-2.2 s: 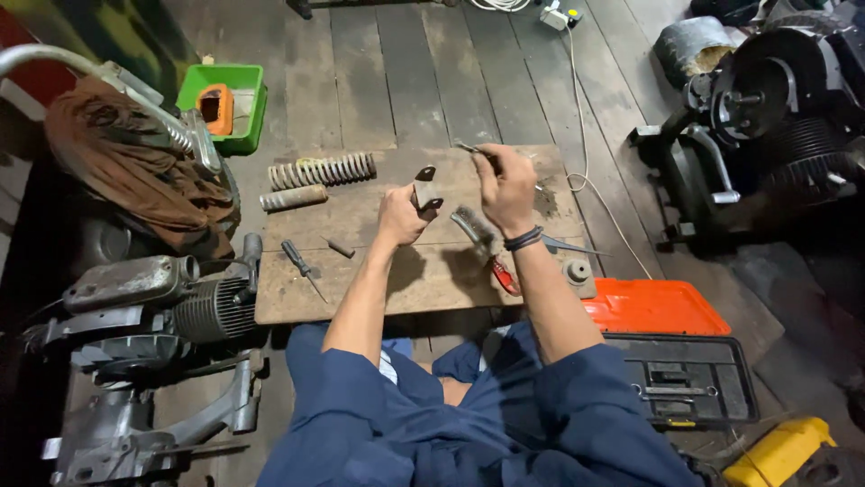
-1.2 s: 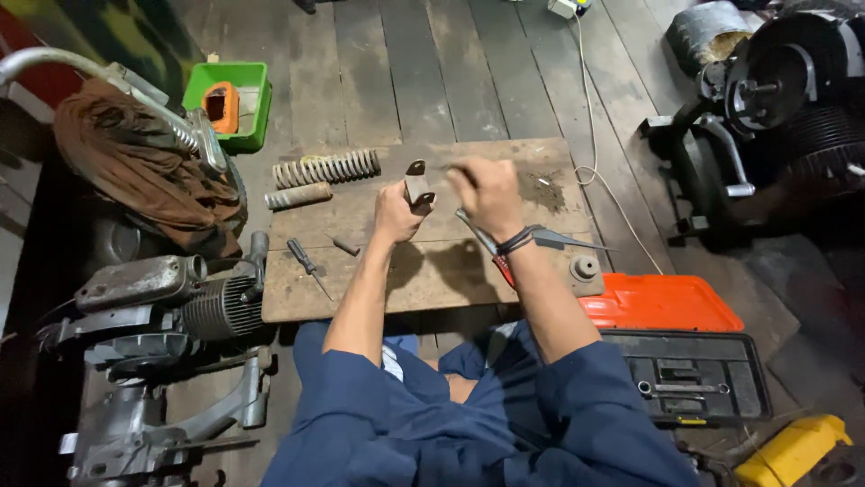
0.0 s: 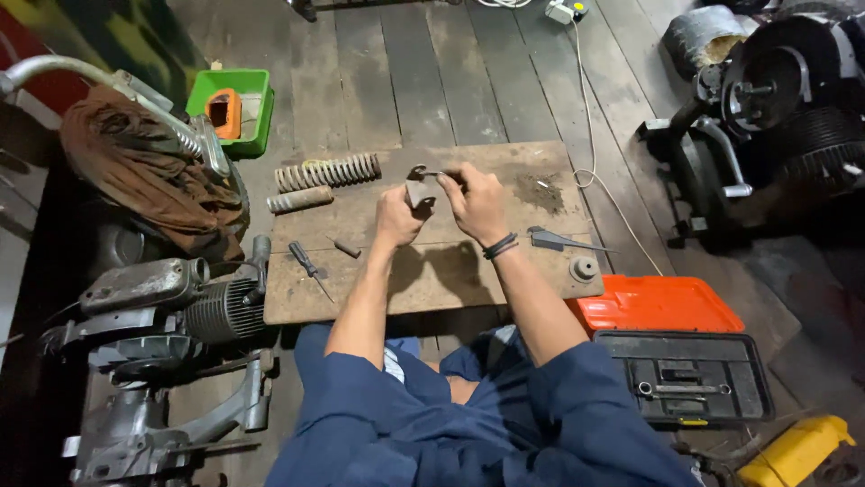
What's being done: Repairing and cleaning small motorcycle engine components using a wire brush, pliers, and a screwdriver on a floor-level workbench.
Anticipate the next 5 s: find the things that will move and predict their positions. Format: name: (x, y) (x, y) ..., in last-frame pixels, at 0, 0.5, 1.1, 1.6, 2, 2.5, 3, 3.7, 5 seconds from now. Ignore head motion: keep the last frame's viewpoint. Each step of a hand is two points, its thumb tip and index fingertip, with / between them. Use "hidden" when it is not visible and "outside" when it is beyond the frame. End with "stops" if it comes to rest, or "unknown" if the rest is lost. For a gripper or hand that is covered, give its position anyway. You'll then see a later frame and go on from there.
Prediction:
shock absorber damper with forked metal end: (414, 203) (422, 208) (411, 207) (413, 207) (414, 212) (428, 225) (419, 228) stops
small thin metal scraping tool: (441, 173) (439, 191) (464, 178) (462, 176) (469, 182) (466, 199) (452, 210) (446, 221) (447, 195)
left hand: (436, 203)/(419, 202) (446, 212)/(428, 209) (433, 206)/(416, 206) (437, 211)/(416, 208) (434, 216)/(416, 213) (448, 229)/(430, 219) (446, 229)/(424, 222) (444, 229)/(424, 220) (438, 224)/(417, 220)
right hand: (438, 176)/(442, 176) (441, 190)/(444, 190) (457, 182)/(467, 180) (461, 176)/(470, 175) (469, 185)/(474, 185) (464, 202)/(467, 197) (439, 212)/(448, 213) (447, 220)/(455, 219) (446, 194)/(455, 191)

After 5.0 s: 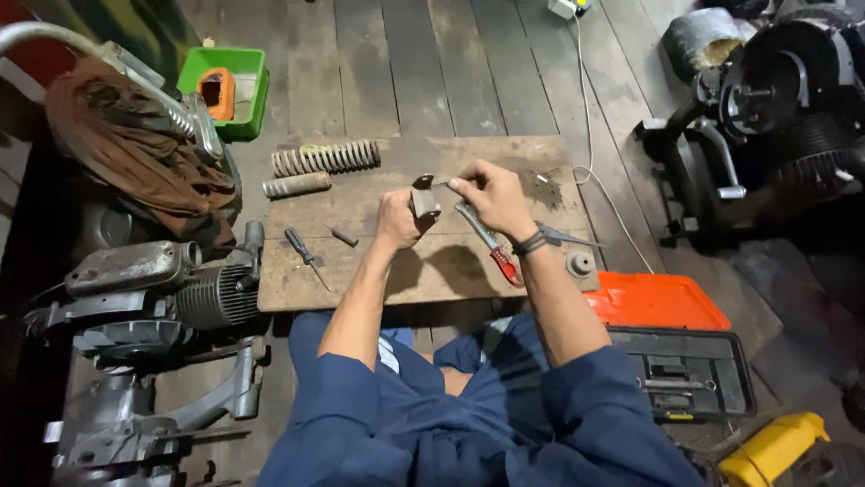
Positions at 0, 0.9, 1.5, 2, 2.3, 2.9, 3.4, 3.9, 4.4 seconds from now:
shock absorber damper with forked metal end: (418, 211) (405, 212) (419, 226) (416, 239) (404, 238) (368, 230) (354, 219) (360, 225) (359, 215)
small thin metal scraping tool: (451, 184) (453, 189) (470, 192) (519, 215) (520, 234) (530, 270) (543, 280) (516, 210) (539, 182)
left hand: (439, 213)/(418, 209) (424, 211)/(406, 212) (445, 221)/(421, 217) (445, 230)/(425, 225) (430, 230)/(411, 224) (393, 215)/(381, 220) (373, 203)/(363, 212) (381, 206)/(367, 222) (384, 197)/(366, 221)
right hand: (451, 183)/(460, 181) (454, 190)/(458, 190) (465, 192)/(473, 188) (520, 215)/(525, 211) (524, 235)/(525, 230) (530, 275)/(535, 263) (548, 287)/(551, 277) (517, 212)/(524, 203) (542, 182)/(542, 176)

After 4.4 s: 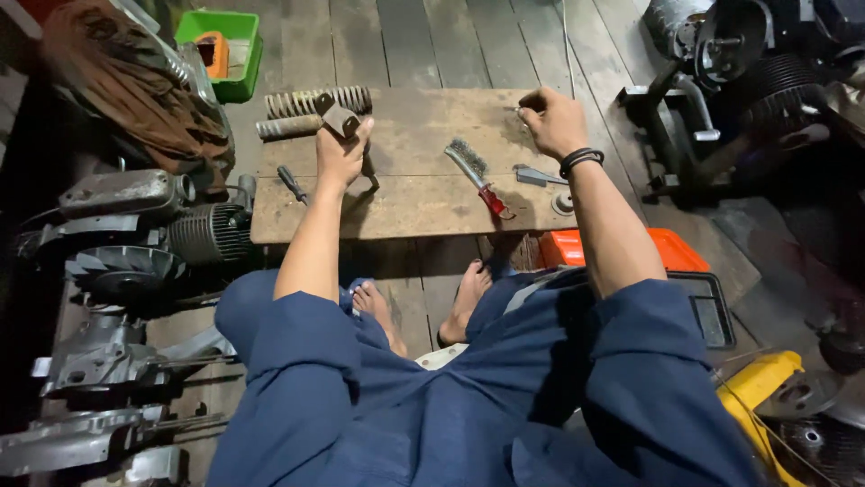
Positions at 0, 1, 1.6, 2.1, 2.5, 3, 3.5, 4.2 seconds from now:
shock absorber damper with forked metal end: (347, 138) (364, 152) (354, 147) (374, 163) (368, 130) (374, 113) (379, 97) (372, 127)
small thin metal scraping tool: (519, 110) (479, 103) (467, 118) (443, 122) (453, 96) (450, 84) (430, 51) (446, 73)
left hand: (371, 120)/(354, 145) (390, 142)/(379, 147) (387, 149)/(375, 141) (411, 163)/(393, 159) (403, 117)/(386, 124) (401, 105)/(382, 106) (388, 103)/(388, 87) (409, 120)/(401, 120)
right hand: (522, 108)/(522, 105) (481, 104)/(488, 100) (465, 122)/(474, 114) (447, 125)/(446, 117) (458, 101)/(456, 91) (450, 85)/(449, 81) (434, 49)/(433, 43) (446, 65)/(447, 63)

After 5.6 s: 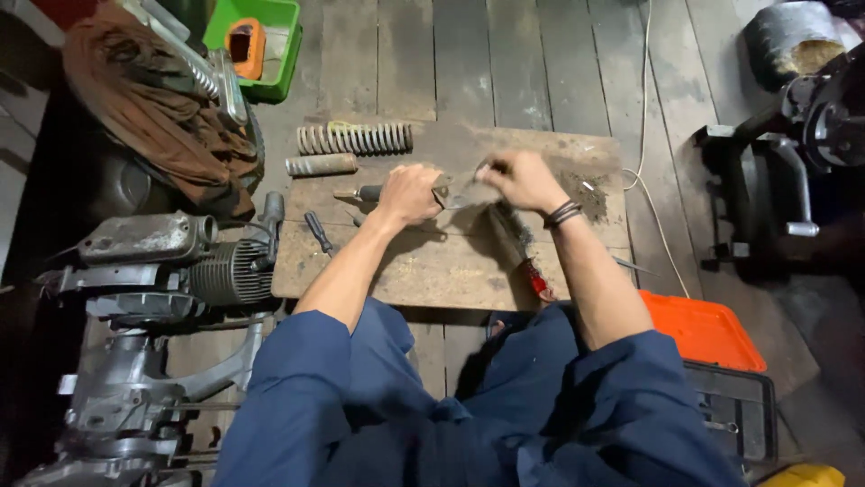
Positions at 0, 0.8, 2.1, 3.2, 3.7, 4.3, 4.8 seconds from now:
small thin metal scraping tool: (476, 177) (464, 188) (454, 188) (454, 198) (478, 170) (457, 188) (474, 168)
right hand: (478, 179)/(483, 174) (467, 186)/(474, 180) (448, 191)/(465, 186) (450, 200)/(462, 193) (477, 172)/(484, 169) (455, 192)/(465, 187) (472, 167)/(484, 167)

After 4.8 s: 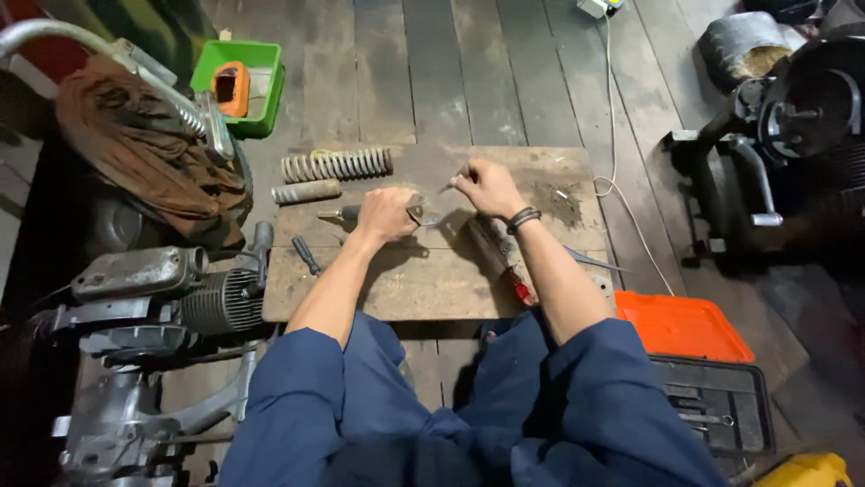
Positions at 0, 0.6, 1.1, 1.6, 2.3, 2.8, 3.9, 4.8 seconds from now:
small thin metal scraping tool: (453, 183) (448, 185) (433, 208) (450, 182) (442, 193) (440, 186) (444, 179) (462, 191)
right hand: (451, 182)/(462, 181) (445, 185)/(455, 183) (431, 205)/(443, 198) (448, 179)/(461, 176) (443, 189)/(453, 188) (435, 189)/(444, 184) (442, 175)/(459, 175) (464, 191)/(468, 190)

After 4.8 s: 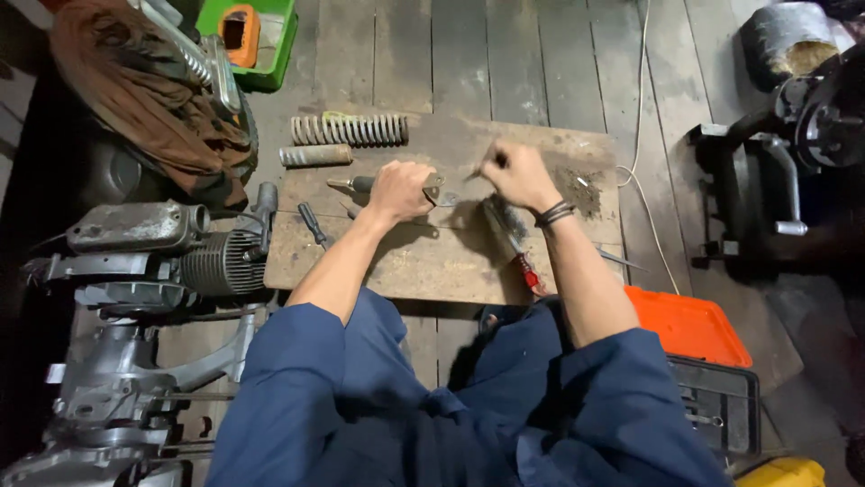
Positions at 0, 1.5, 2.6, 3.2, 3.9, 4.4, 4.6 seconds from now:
small thin metal scraping tool: (480, 170) (494, 161) (471, 171) (472, 171) (476, 170) (491, 153) (491, 155)
left hand: (432, 196)/(431, 180) (434, 196)/(440, 170) (429, 188)/(436, 161) (429, 190)/(435, 161) (430, 187)/(436, 162) (429, 194)/(435, 167) (427, 196)/(434, 171)
right hand: (483, 170)/(486, 170) (486, 167)/(505, 161) (473, 173)/(485, 171) (474, 174)/(489, 172) (477, 174)/(490, 171) (489, 155)/(499, 150) (488, 161)/(502, 158)

